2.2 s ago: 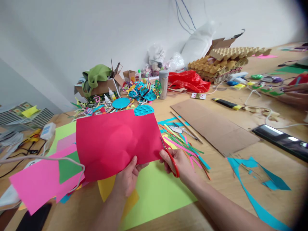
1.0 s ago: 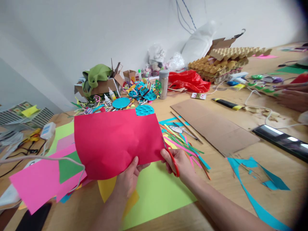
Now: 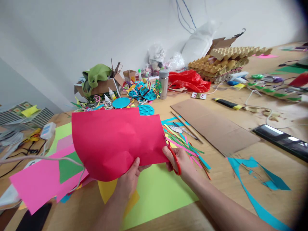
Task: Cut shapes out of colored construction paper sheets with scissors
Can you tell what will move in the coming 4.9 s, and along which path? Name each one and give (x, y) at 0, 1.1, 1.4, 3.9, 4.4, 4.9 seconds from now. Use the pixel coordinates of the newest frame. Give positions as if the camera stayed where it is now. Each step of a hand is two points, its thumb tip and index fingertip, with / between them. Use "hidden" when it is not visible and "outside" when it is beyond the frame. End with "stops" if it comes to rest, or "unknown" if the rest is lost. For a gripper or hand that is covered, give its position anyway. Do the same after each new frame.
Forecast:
left hand: (141, 156)/(139, 145) (141, 157)/(140, 146) (142, 158)/(142, 147) (143, 157)/(143, 148) (143, 159)/(143, 149) (144, 159)/(145, 150)

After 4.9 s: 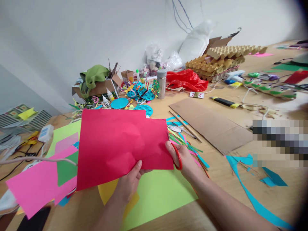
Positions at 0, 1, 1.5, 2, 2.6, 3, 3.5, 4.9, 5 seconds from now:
red-handled scissors: hidden (174, 146) (175, 145) (175, 145) (177, 145) (177, 145) (177, 144) (180, 144) (180, 144)
left hand: (143, 159)/(144, 150) (144, 160)/(146, 150) (145, 160)/(145, 149) (145, 160)/(145, 149) (146, 161)/(146, 151) (146, 161)/(147, 151) (147, 161)/(147, 151) (147, 162)/(149, 156) (148, 163)/(149, 158)

